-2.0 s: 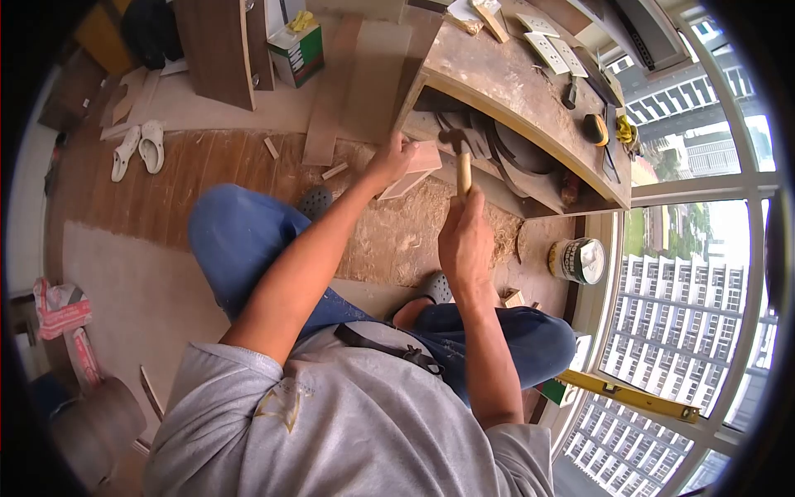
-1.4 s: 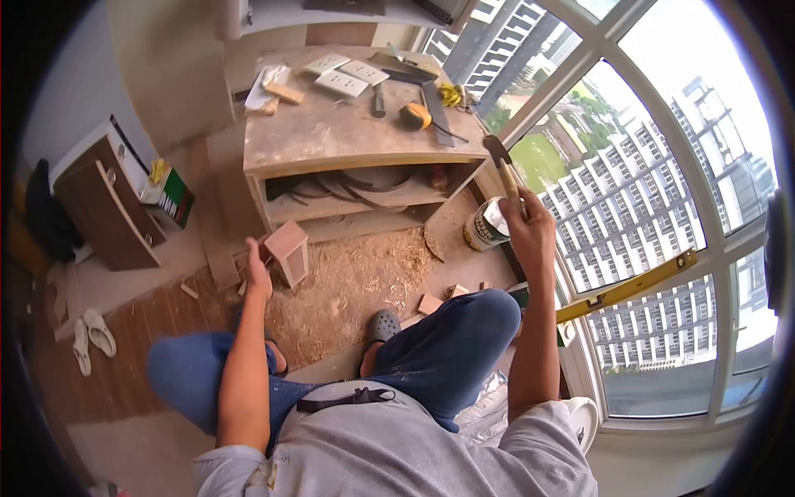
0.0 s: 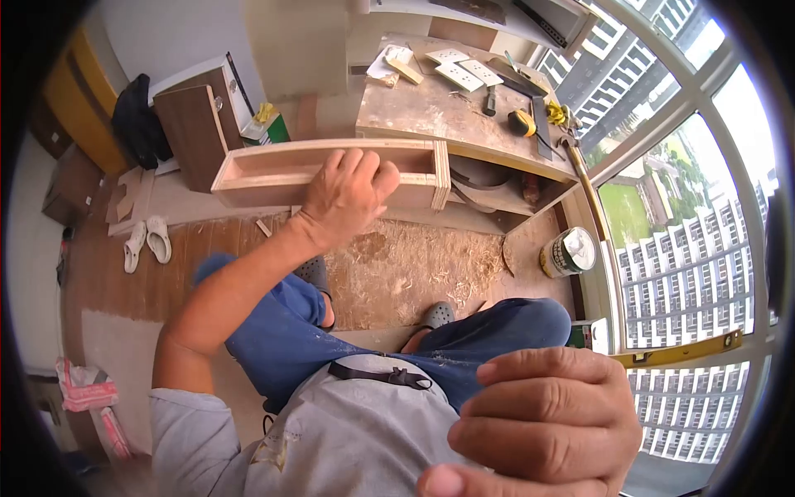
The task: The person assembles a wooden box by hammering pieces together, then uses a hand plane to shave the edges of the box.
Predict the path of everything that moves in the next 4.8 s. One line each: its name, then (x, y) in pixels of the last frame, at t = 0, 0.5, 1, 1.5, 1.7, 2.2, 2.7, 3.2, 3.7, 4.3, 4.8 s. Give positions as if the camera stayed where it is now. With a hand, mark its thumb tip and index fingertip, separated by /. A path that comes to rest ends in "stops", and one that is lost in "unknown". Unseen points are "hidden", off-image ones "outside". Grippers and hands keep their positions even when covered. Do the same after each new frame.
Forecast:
long narrow wooden box: (330, 174) (362, 135) (398, 98) (406, 104) (408, 101) (407, 102) (404, 103) stops
wooden hand plane: (512, 75) (512, 75) (512, 75) (512, 75) (512, 75) (513, 74) (498, 81) (481, 95) (482, 99) (483, 89) (479, 87)
left hand: (378, 202)/(385, 172) (406, 164)/(419, 138) (444, 114)/(443, 94) (455, 127)/(451, 94) (457, 127)/(448, 100) (456, 124)/(449, 102) (458, 130)/(449, 101) (458, 131)/(448, 100) (459, 134)/(449, 103) (458, 131)/(449, 97) (457, 129)/(449, 94)
right hand: (416, 480)/(433, 478) (434, 359)/(409, 324) (503, 233)/(499, 223) (560, 131)/(558, 137) (552, 81)/(551, 86) (523, 80)/(534, 75) (503, 100)/(519, 114) (482, 108)/(503, 118) (482, 114)/(505, 127) (486, 96)/(506, 109) (483, 99)/(502, 110)

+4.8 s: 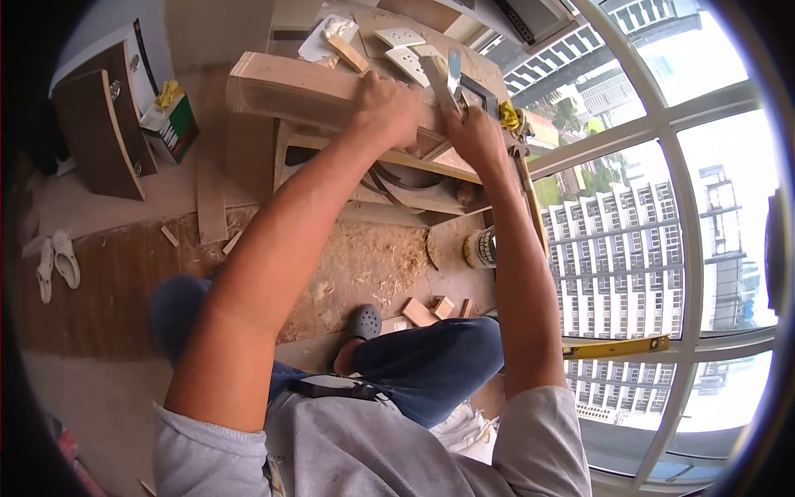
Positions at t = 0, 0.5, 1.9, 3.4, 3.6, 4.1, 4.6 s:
wooden hand plane: (447, 94) (450, 97) (445, 113) (535, 143) (489, 131) (446, 116) (447, 109)
right hand: (449, 110)/(466, 123) (449, 113)/(467, 130) (448, 136)/(469, 150) (527, 166)/(516, 186) (492, 149)/(495, 176) (448, 137)/(468, 154) (452, 126)/(471, 142)

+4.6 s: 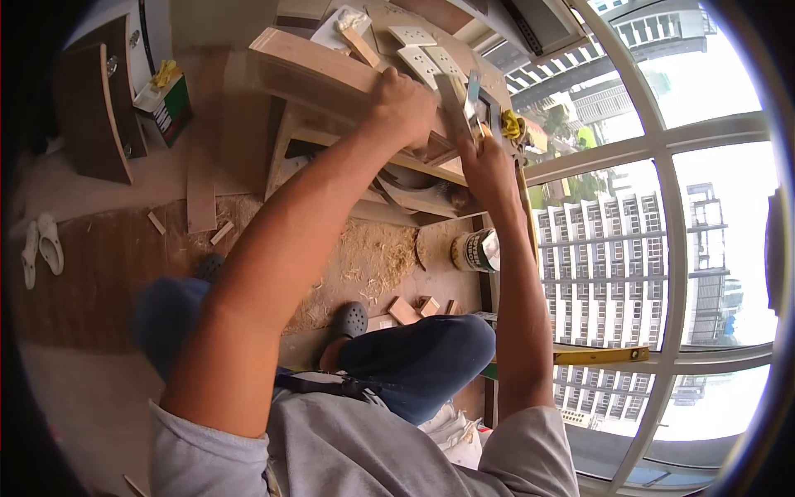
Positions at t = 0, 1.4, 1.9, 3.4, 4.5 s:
wooden hand plane: (461, 117) (460, 101) (461, 124) (458, 118) (455, 101)
right hand: (462, 134)/(478, 152) (461, 117)/(476, 137) (462, 145)/(478, 158) (458, 142)/(477, 157) (458, 120)/(475, 135)

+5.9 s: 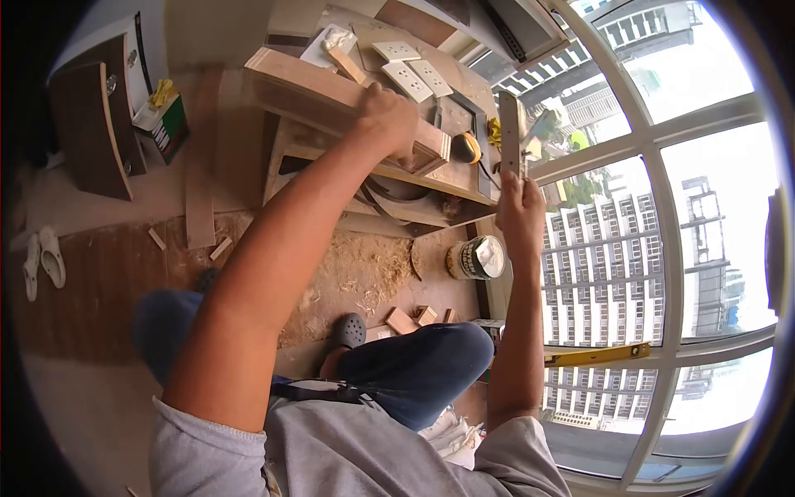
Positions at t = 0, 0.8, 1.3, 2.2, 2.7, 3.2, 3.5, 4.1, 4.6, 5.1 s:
long narrow wooden box: (348, 104) (342, 104) (351, 123) (369, 157) (354, 126) (344, 116) (351, 119) (336, 110) stops
wooden hand plane: (512, 147) (440, 126) (510, 241) (499, 240) (495, 233) (498, 233) (489, 230) (445, 115) (434, 108) (439, 104)
left hand: (404, 162)/(397, 119) (403, 160)/(399, 119) (399, 180)/(401, 125) (424, 200)/(405, 166) (414, 169)/(398, 137) (370, 122)/(375, 106) (381, 107)/(388, 106) (411, 150)/(401, 109) (406, 128)/(398, 103) (415, 141)/(399, 104)
right hand: (508, 170)/(505, 187) (443, 146)/(462, 160) (510, 251)/(493, 256) (499, 249)/(483, 260) (492, 246)/(481, 259) (495, 245)/(483, 259) (485, 243)/(473, 254) (451, 132)/(462, 146) (439, 127)/(453, 138) (439, 120)/(456, 135)

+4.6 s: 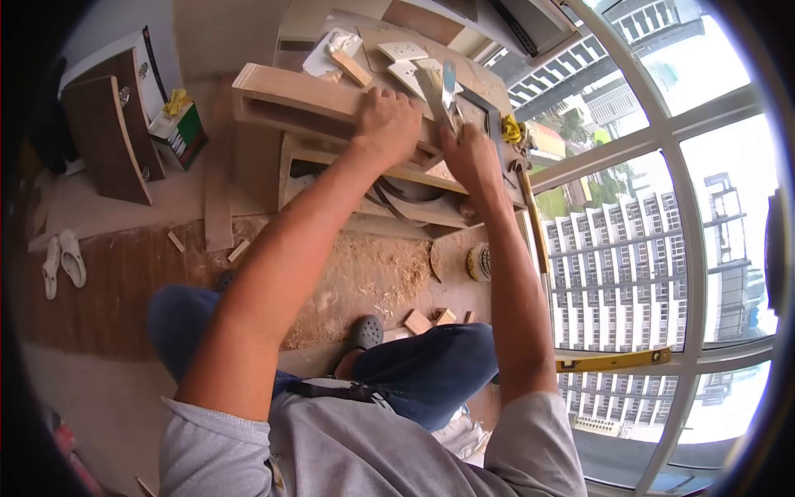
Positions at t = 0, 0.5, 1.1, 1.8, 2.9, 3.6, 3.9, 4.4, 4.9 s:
wooden hand plane: (440, 106) (445, 102) (467, 149) (444, 127) (444, 132) (442, 119) (473, 158) (454, 117) (443, 99)
left hand: (413, 127)/(403, 103) (422, 140)/(405, 104) (422, 149)/(404, 108) (405, 119)/(401, 106) stops
right hand: (445, 125)/(462, 136) (445, 117)/(464, 133) (468, 177)/(479, 195) (442, 151)/(462, 163) (445, 157)/(466, 172) (444, 139)/(466, 153) (475, 187)/(491, 199) (457, 136)/(472, 148) (447, 127)/(467, 142)

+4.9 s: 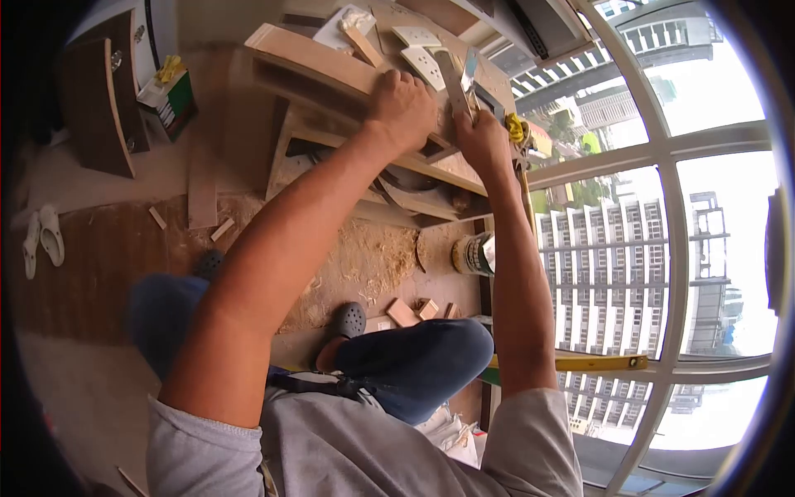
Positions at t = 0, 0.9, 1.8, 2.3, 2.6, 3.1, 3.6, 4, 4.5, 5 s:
wooden hand plane: (458, 92) (455, 103) (455, 104) (456, 116) (459, 122) (532, 146) (455, 99) (458, 121) (455, 96) (461, 126)
right hand: (460, 121)/(477, 138) (460, 126)/(477, 141) (458, 131)/(477, 145) (458, 137)/(480, 154) (461, 147)/(476, 164) (524, 176)/(524, 194) (458, 119)/(475, 138) (458, 140)/(476, 153) (458, 130)/(477, 143) (458, 149)/(475, 160)

